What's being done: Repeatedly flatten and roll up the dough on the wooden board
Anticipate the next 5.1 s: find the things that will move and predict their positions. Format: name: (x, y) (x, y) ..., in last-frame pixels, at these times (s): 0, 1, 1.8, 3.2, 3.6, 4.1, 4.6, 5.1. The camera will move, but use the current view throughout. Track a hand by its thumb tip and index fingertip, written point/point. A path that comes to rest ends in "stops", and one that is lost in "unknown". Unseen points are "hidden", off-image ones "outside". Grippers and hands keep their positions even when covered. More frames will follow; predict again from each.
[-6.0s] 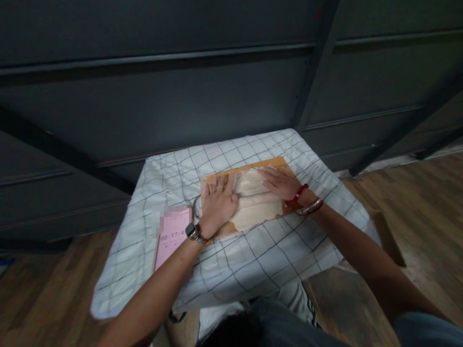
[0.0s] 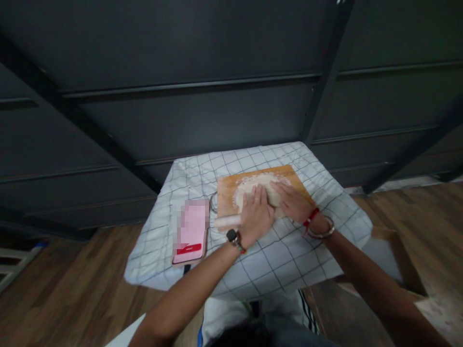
light wooden rolling pin: (256, 215) (260, 208) stops
left hand: (269, 201)/(264, 185) (238, 196)/(239, 186) (238, 197)/(238, 190) stops
right hand: (279, 199)/(267, 183) (284, 220)/(276, 215) (283, 219)/(279, 220) (274, 221)/(271, 225) (273, 221)/(265, 216) (269, 222)/(266, 225) (260, 229)/(258, 231) (254, 226)/(253, 226)

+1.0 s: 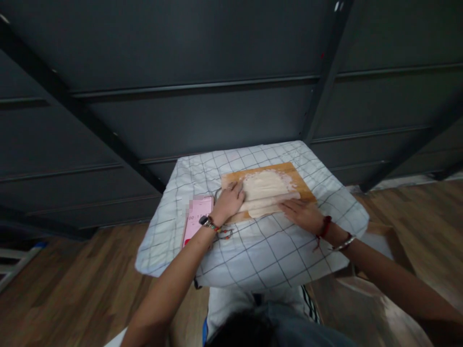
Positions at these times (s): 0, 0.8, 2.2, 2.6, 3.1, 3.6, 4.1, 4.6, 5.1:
right hand: (285, 213)/(278, 209) (285, 213)/(281, 214) (276, 215)/(274, 219) (275, 214)/(267, 210) (272, 216)/(269, 219) (263, 222)/(261, 224) (258, 219)/(256, 219) (256, 219)/(256, 221) (275, 220)/(271, 217)

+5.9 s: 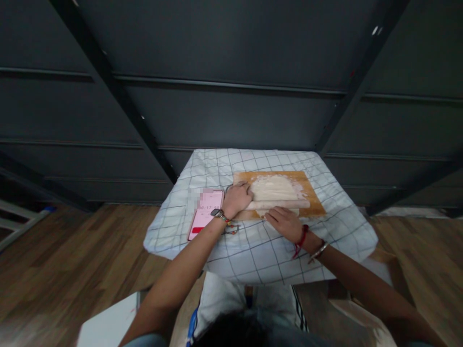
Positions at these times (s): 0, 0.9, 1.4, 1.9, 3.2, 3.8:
right hand: (267, 219)/(267, 220) (287, 217)/(284, 218) (277, 218)/(277, 222) (276, 218)/(274, 220) (274, 176)/(270, 178) (282, 185)/(279, 178)

